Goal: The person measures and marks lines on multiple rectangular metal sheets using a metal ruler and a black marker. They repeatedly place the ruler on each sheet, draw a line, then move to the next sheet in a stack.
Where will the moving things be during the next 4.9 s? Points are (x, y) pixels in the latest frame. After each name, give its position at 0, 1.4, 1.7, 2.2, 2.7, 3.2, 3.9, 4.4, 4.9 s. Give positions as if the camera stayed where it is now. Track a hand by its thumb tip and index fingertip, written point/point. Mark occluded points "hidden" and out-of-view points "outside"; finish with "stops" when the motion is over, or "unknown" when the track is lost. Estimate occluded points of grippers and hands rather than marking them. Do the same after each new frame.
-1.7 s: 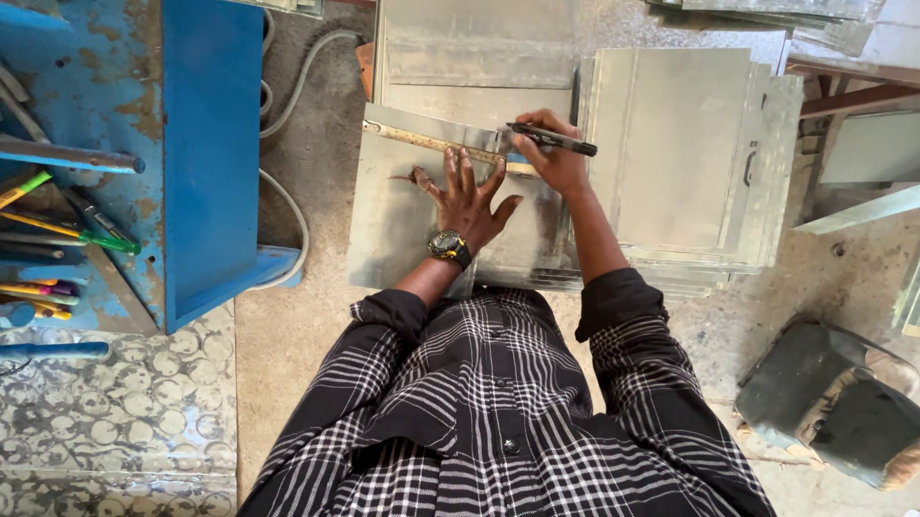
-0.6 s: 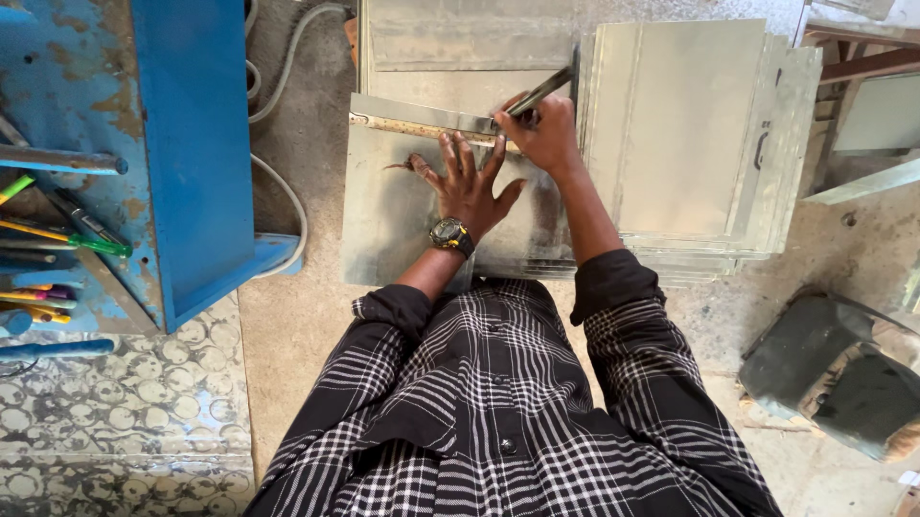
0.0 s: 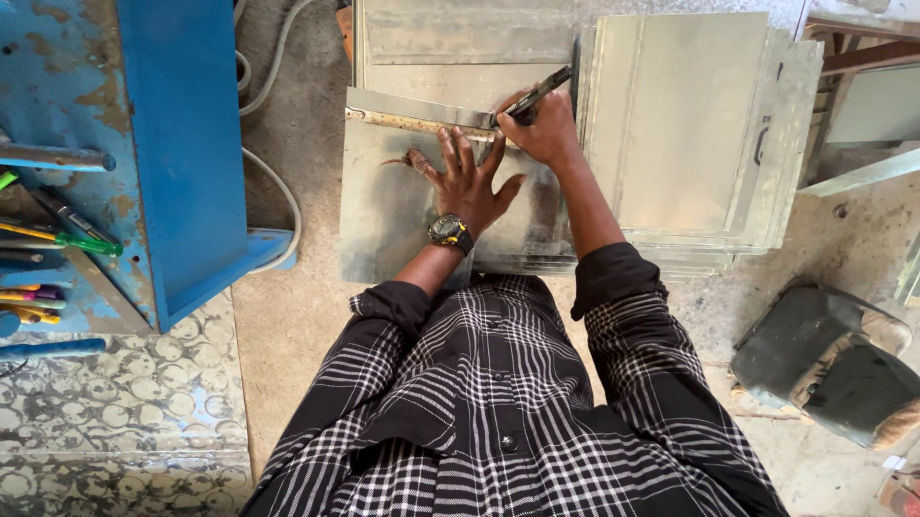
metal ruler: (433, 128) (432, 128) (434, 126) (427, 138) (516, 80) (446, 171) (369, 185) (376, 189) (382, 185)
black marker: (535, 95) (531, 110) (528, 144) (509, 162) (590, 184) (528, 228) (446, 217) (472, 216) (477, 214)
rectangular metal sheet: (413, 188) (413, 188) (413, 188) (413, 188) (403, 171) (389, 78) (361, 85) stops
left hand: (518, 179)/(498, 132) (519, 175)/(499, 130) (515, 179)/(500, 129) (448, 165)/(422, 133) (329, 171)/(333, 182) (286, 103)/(287, 98) (286, 164)/(294, 166) (301, 166)/(278, 164) (460, 226)/(449, 186)
right hand: (500, 117)/(503, 110) (506, 101)/(506, 84) (521, 147)/(510, 127) (510, 152)/(493, 139) (586, 165)/(580, 159) (529, 216)/(516, 208) (444, 211)/(431, 203) (472, 207)/(452, 194) (478, 207)/(462, 195)

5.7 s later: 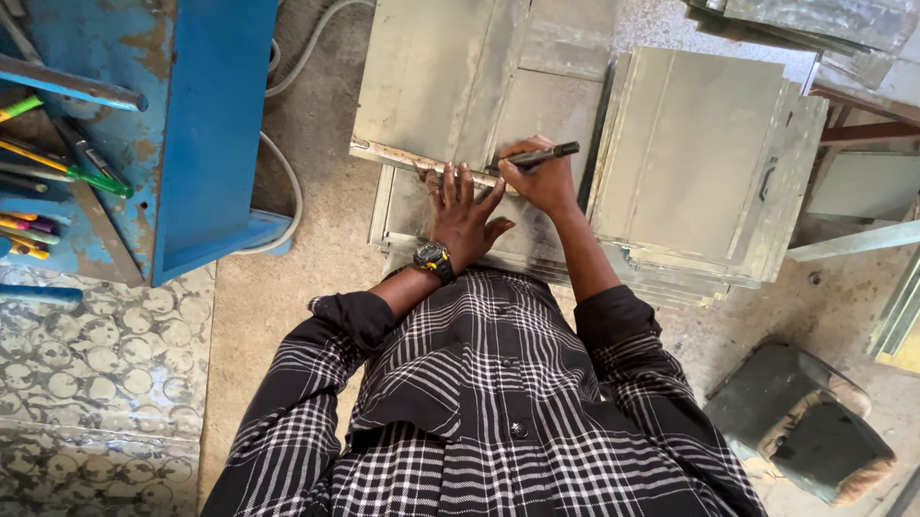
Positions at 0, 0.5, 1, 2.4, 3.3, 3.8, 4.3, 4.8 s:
metal ruler: (431, 167) (431, 164) (430, 164) (430, 164) (435, 159) (443, 157) (506, 101) (509, 104)
black marker: (536, 155) (526, 157) (527, 157) (524, 161) (512, 191) (517, 221) (535, 198) (522, 200)
rectangular metal sheet: (438, 72) (438, 72) (438, 72) (438, 72) (438, 72) (442, 65) outside outside
left hand: (510, 224)/(501, 179) (511, 224)/(503, 179) (511, 224)/(503, 179) (511, 222)/(502, 178) (482, 188)/(476, 174) (378, 70)/(370, 82) outside outside
right hand: (501, 167)/(504, 155) (498, 166)/(502, 161) (499, 168)/(503, 162) (497, 169)/(502, 162) (511, 188)/(501, 176) (520, 223)/(508, 206) (528, 180)/(530, 173) (518, 182)/(524, 176)

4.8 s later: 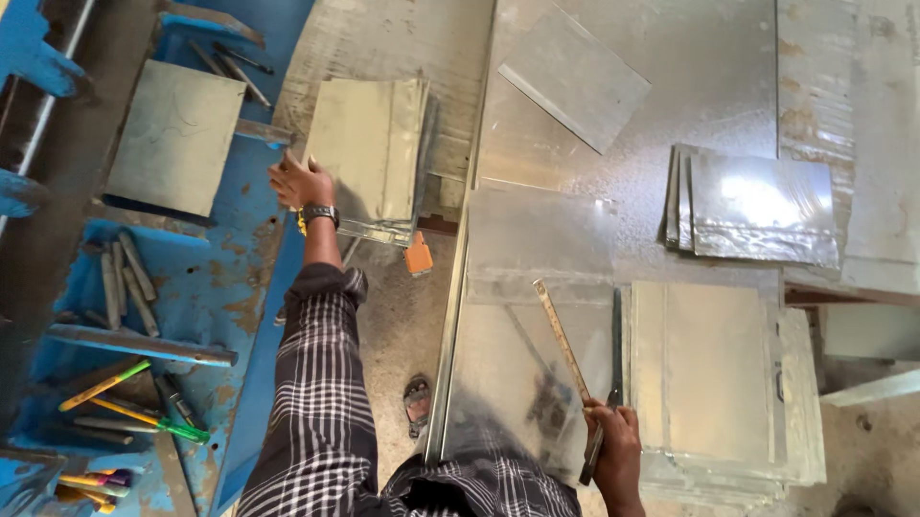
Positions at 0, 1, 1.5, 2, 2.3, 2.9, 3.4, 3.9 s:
metal ruler: (563, 345) (592, 363) (619, 393) (577, 368) (512, 329) (472, 304) (480, 311) (486, 312)
black marker: (597, 437) (622, 460) (639, 475) (614, 445) (564, 373) (525, 329) (548, 333) (564, 337)
rectangular metal sheet: (362, 149) (362, 183) stops
rectangular metal sheet: (539, 247) (543, 244) (538, 244) (461, 364) (457, 371) (460, 398) (464, 395) (468, 384)
left hand: (313, 157)/(289, 148) (461, 193)/(433, 182) (473, 182)/(441, 193) (382, 371)/(384, 372) (396, 430)/(390, 448) (474, 346)/(469, 334) (495, 350)/(487, 319) (532, 347)/(525, 315)
right hand: (587, 416)/(592, 412) (607, 439)/(615, 438) (623, 452)/(634, 453) (603, 430)/(606, 428) (565, 366)/(551, 355) (525, 327)/(509, 316) (548, 331)/(534, 324) (566, 332)/(553, 325)

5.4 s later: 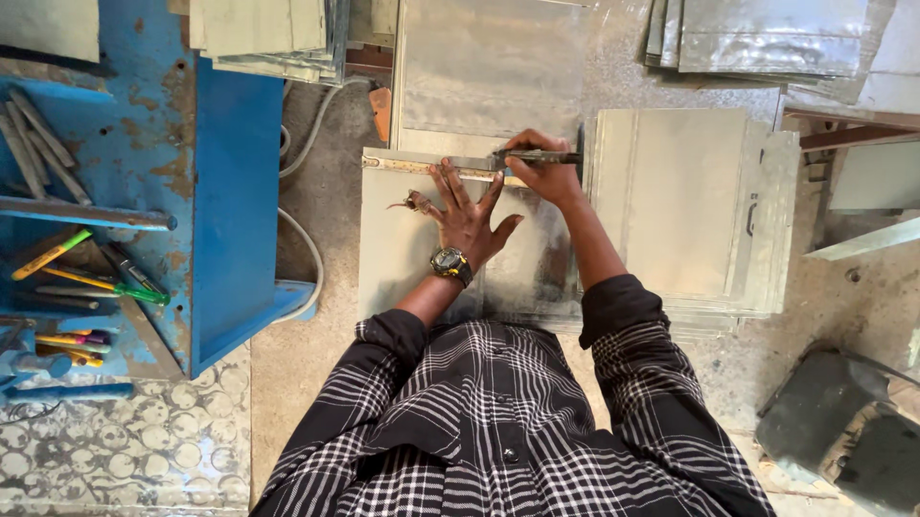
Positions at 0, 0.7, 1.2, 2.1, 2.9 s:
black marker: (540, 155) (528, 141) (527, 144) (526, 144) (535, 143)

